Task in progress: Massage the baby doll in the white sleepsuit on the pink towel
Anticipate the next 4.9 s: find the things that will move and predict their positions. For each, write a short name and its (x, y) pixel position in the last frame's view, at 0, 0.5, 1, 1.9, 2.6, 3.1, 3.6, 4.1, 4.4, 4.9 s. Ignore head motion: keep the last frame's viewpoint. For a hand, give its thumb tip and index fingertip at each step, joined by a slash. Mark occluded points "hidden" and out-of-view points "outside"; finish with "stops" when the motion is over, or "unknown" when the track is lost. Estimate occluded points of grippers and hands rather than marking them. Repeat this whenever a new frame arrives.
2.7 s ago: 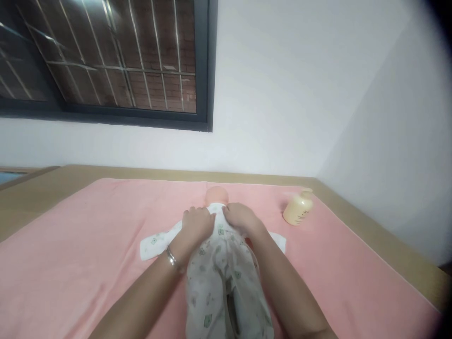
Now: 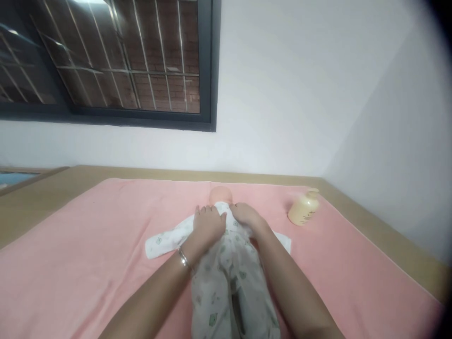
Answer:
left hand: (225, 212)/(216, 212) (220, 203)/(212, 213) (220, 204)/(213, 212) (220, 205)/(213, 211) (232, 244)/(228, 239) (215, 203)/(212, 215) (221, 208)/(216, 215) (229, 217)/(218, 213) (213, 201)/(207, 210) (226, 224)/(215, 211)

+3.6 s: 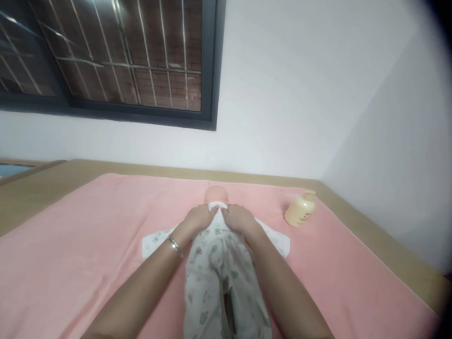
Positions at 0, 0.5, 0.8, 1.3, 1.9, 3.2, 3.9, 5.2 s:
left hand: (218, 207)/(213, 214) (225, 216)/(215, 212) (210, 200)/(204, 208) (222, 223)/(211, 210) (222, 223)/(208, 211) (217, 210)/(209, 210) (216, 201)/(211, 209) (215, 207)/(211, 211)
right hand: (224, 208)/(228, 213) (229, 198)/(228, 207) (225, 209)/(228, 210) (228, 204)/(229, 211) (225, 201)/(226, 212) (223, 213)/(229, 209) (220, 221)/(228, 209) (223, 210)/(228, 210)

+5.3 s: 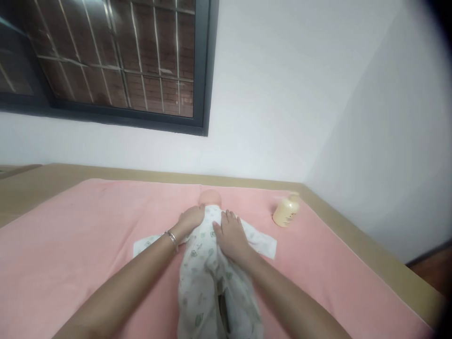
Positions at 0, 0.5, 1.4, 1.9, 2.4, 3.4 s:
baby doll in white sleepsuit: (212, 253) (214, 255) (213, 253) (212, 254) (212, 258) (212, 263)
left hand: (208, 209)/(203, 216) (214, 209)/(201, 216) (210, 208)/(201, 215) (206, 208)/(199, 215) (236, 252)/(230, 232) (231, 263)/(233, 244)
right hand: (215, 222)/(222, 213) (215, 206)/(220, 215) (214, 208)/(220, 215) (214, 207)/(220, 213) (221, 204)/(216, 196) (203, 224)/(196, 213)

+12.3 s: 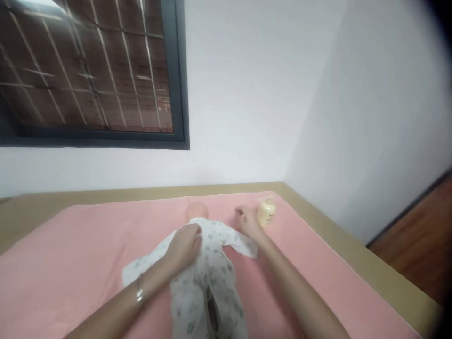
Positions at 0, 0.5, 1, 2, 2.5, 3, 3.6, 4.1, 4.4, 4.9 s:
left hand: (200, 236)/(200, 238) (254, 191)/(262, 193) (259, 194)/(268, 196) (163, 228)/(185, 215) (175, 230)/(190, 215) unknown
right hand: (241, 213)/(236, 212) (270, 186)/(268, 187) unknown

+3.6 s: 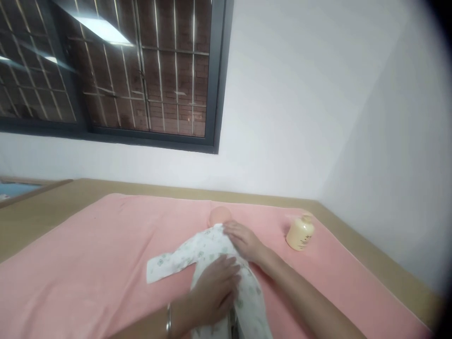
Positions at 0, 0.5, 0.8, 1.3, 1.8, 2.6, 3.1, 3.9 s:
right hand: (232, 234)/(223, 229) (213, 245)/(205, 236) (213, 250)/(203, 246) (211, 251)/(203, 246) (209, 258)/(200, 250) (216, 246)/(208, 233) (211, 252)/(203, 245) (220, 246)/(211, 235)

